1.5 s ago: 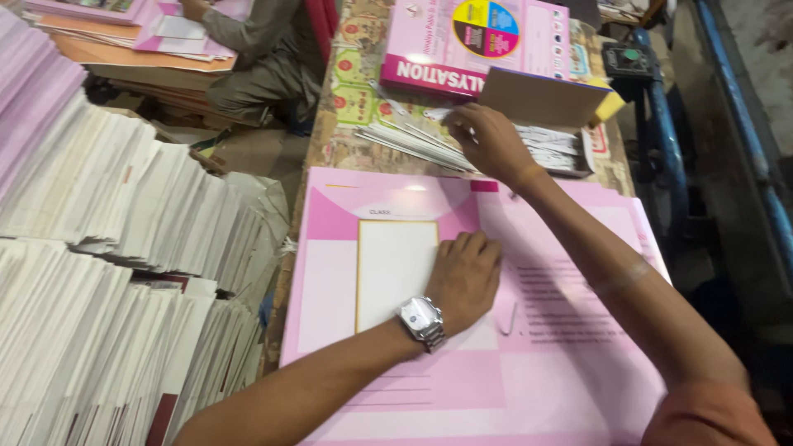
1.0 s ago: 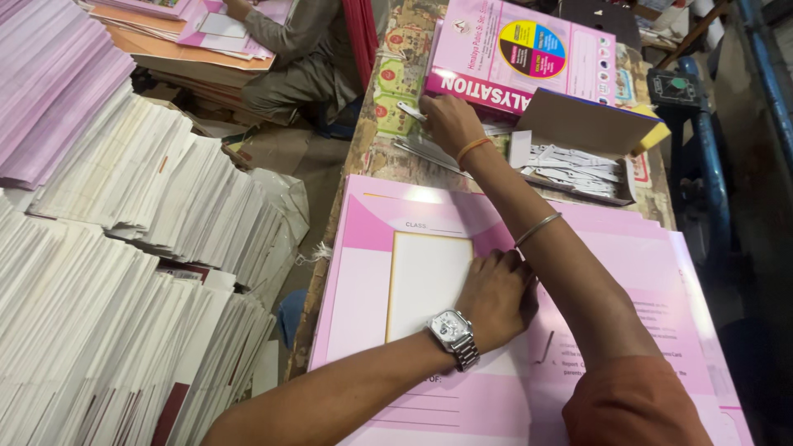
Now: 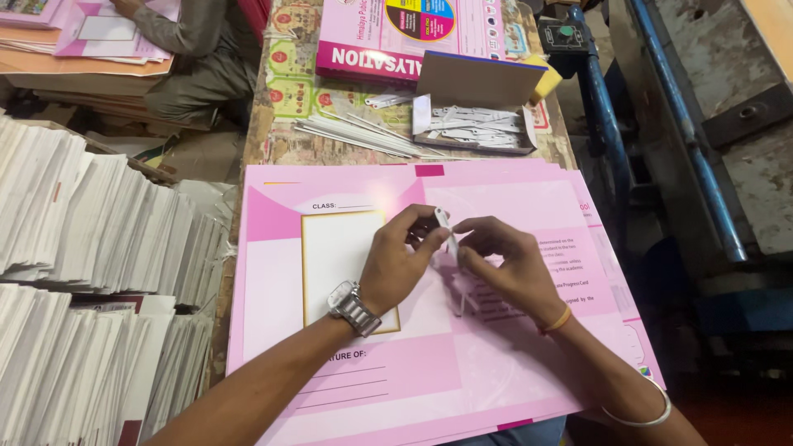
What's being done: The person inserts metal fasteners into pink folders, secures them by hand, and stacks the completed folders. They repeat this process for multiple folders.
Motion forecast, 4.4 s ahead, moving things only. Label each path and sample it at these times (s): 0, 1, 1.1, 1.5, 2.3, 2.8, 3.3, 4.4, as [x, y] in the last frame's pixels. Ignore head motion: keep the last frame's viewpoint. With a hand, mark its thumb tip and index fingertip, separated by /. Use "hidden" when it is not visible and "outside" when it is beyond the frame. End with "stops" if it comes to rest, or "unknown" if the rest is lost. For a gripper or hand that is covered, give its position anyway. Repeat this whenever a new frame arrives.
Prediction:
white metal fastener bar: [449, 235] [445, 240] [444, 238] [448, 245] [455, 262] [461, 275] stops
left hand: [445, 232]/[437, 214] [439, 232]/[436, 225] [435, 226]/[433, 221] [437, 229]/[434, 223] [437, 245]/[437, 238] [446, 249]/[445, 244] [443, 252]/[449, 227] [450, 285]/[470, 269]
right hand: [463, 252]/[461, 228] [451, 257]/[454, 254] [451, 261]/[454, 257] [451, 264]/[453, 250] [457, 255]/[456, 259] [458, 261]/[464, 272] [460, 262]/[463, 259] [468, 302]/[466, 277]

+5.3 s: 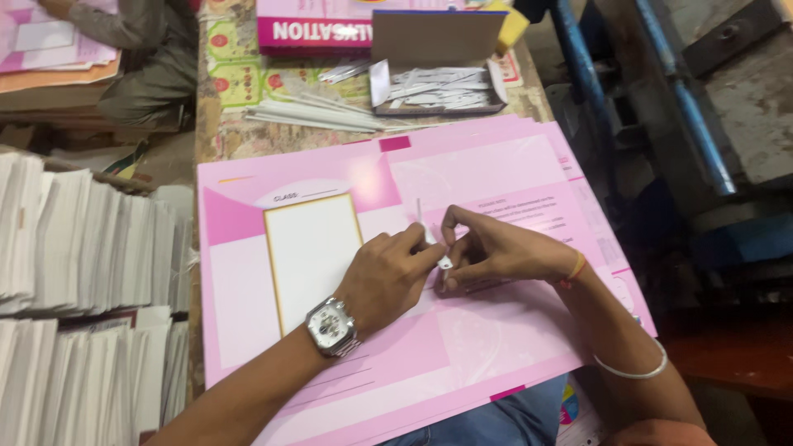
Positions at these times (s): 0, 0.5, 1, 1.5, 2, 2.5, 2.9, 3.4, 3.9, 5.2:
white metal fastener bar: [436, 250] [425, 245] [427, 246] [431, 248] [442, 254] [434, 256] [434, 268] [435, 272] [435, 273] [433, 261]
left hand: [424, 269]/[438, 252] [418, 269]/[435, 245] [428, 274]/[438, 245] [425, 273]/[439, 248] [437, 273]/[441, 260] [429, 279]/[440, 265] [430, 290]/[433, 274] [432, 287]/[439, 278] [433, 283]/[436, 276] [426, 269]/[435, 246]
right hand: [449, 283]/[450, 251] [538, 183]/[557, 101] unknown

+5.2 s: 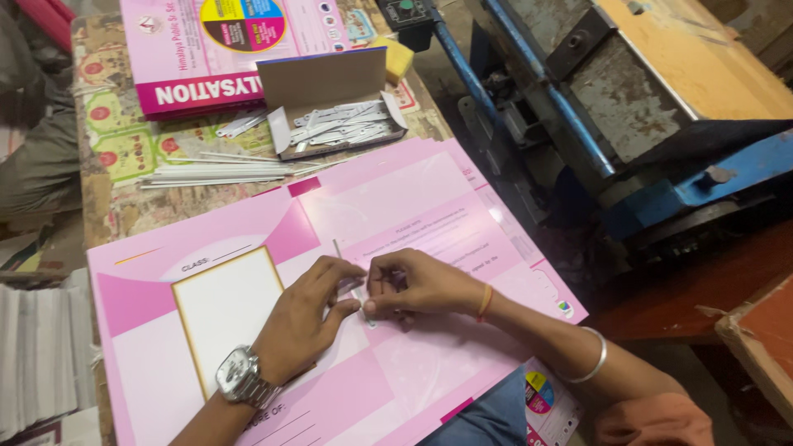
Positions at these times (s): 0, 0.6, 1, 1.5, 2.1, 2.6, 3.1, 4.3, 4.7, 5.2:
left hand: [355, 305]/[360, 280] [358, 304]/[335, 249] [344, 288]/[330, 261] [354, 301]/[353, 295] [357, 302]/[349, 299] [357, 310]/[358, 291] [360, 307]/[358, 274] [353, 304]/[350, 294] [349, 303]/[349, 299] [354, 309]/[351, 303]
right hand: [365, 313]/[379, 302] [353, 233]/[356, 236] [343, 241]/[349, 248] [372, 321]/[375, 302] [365, 324]/[368, 311] [368, 328]/[363, 303] [364, 319]/[358, 291] [371, 332]/[364, 309] [377, 339]/[370, 326] [378, 329]/[375, 315]

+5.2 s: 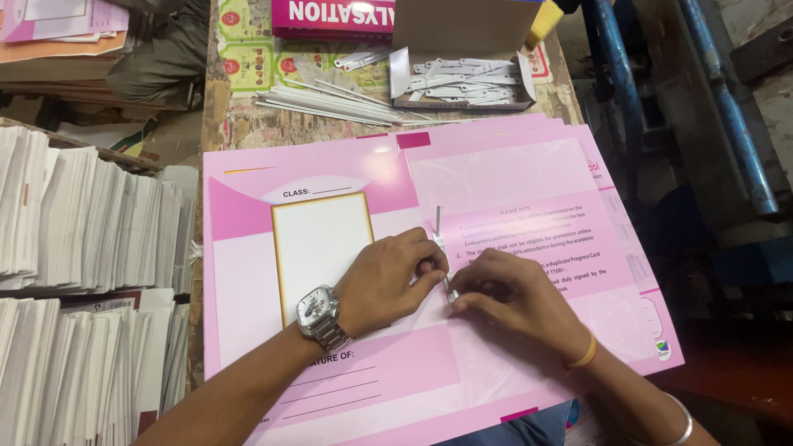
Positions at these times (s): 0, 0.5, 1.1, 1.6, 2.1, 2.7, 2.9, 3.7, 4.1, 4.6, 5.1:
left hand: [438, 277]/[434, 271] [442, 282]/[437, 282] [440, 232]/[428, 216] [449, 241]/[441, 232] [426, 234]/[432, 234] [430, 236]/[429, 233] [431, 238]/[435, 234] [421, 221]/[424, 204] [423, 223]/[424, 205] [428, 248]/[434, 207] [437, 257]/[436, 207]
right hand: [457, 305]/[456, 290] [450, 292]/[460, 281] [452, 291]/[449, 269] [439, 320]/[439, 263] [439, 326]/[445, 255] [439, 294]/[457, 255] [440, 237]/[451, 205] [434, 232]/[446, 217] [437, 238]/[441, 222] [453, 249]/[449, 245] [443, 245]/[440, 239]

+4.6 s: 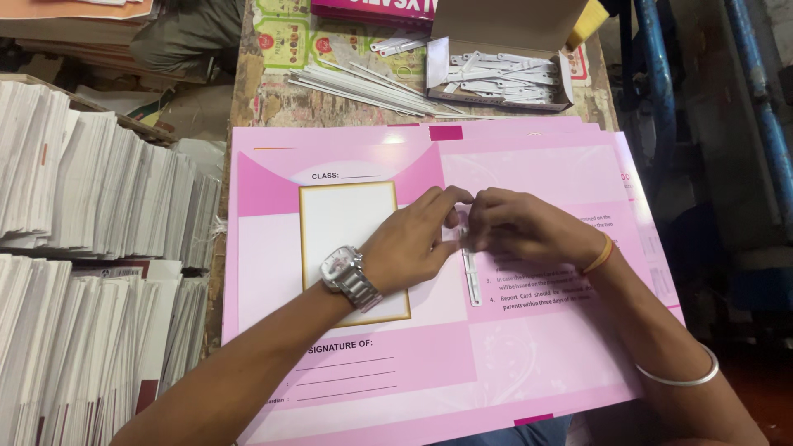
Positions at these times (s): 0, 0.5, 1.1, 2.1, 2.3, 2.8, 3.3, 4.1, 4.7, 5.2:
pink printed school folder: [460, 275] [460, 275] [460, 275] [460, 275] [456, 270] [473, 279] [595, 220] [606, 226] [598, 262] [439, 222]
white metal fastener bar: [471, 266] [474, 266] [473, 267] [461, 265] [458, 269] [477, 285] hidden hidden hidden hidden
left hand: [457, 243]/[468, 201] [466, 252]/[469, 202] [465, 248]/[470, 194] [450, 230]/[452, 181] [426, 203]/[428, 167] [227, 66]/[240, 46] [495, 254]/[468, 223] [470, 261]/[470, 263] [451, 236]/[462, 225] [380, 152]/[420, 174]
right hand: [482, 246]/[479, 242] [473, 241]/[469, 235] [472, 227]/[473, 223] [435, 354]/[436, 302] [406, 437]/[387, 397] [508, 383]/[490, 362] [547, 374]/[576, 356] [516, 369]/[538, 341] [427, 367]/[427, 341] [383, 357]/[378, 342]

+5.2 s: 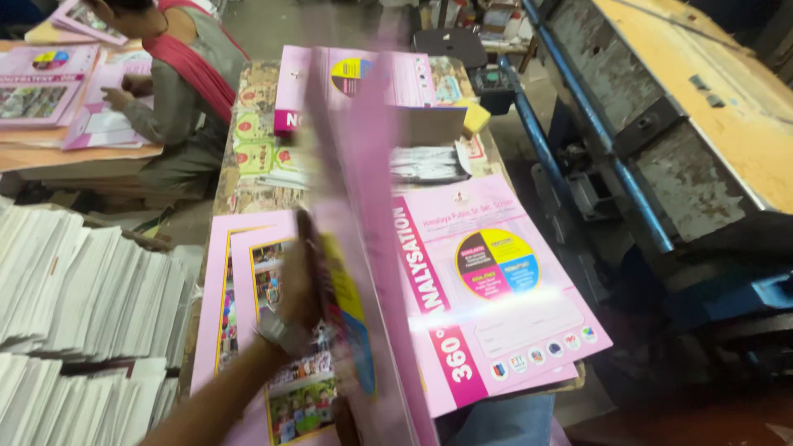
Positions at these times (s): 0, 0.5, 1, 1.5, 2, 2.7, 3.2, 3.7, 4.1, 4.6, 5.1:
pink printed school folder: [365, 260] [396, 175] [348, 42] [344, 87] stops
white metal fastener bar: hidden hidden [316, 141] [316, 141] [316, 141] [316, 141] [316, 141] [339, 168] [358, 188] [364, 210] [362, 208]
left hand: [304, 207]/[338, 223] [227, 141]/[235, 140] [269, 66]/[252, 74] [279, 116]/[268, 118] [264, 112]/[252, 105] [325, 185]/[328, 181] [326, 159]/[327, 149] [321, 158]/[321, 145] [342, 197]/[343, 194] [356, 214]/[357, 204] [354, 212]/[355, 205]
right hand: [332, 378]/[329, 370] [399, 321]/[395, 325] [446, 67]/[449, 64] [426, 105]/[433, 98] [433, 94]/[440, 90] [361, 223]/[366, 216] [363, 219]/[366, 212] [364, 220]/[367, 213] [374, 202]/[382, 183] [366, 227]/[365, 212] [374, 221]/[372, 207]

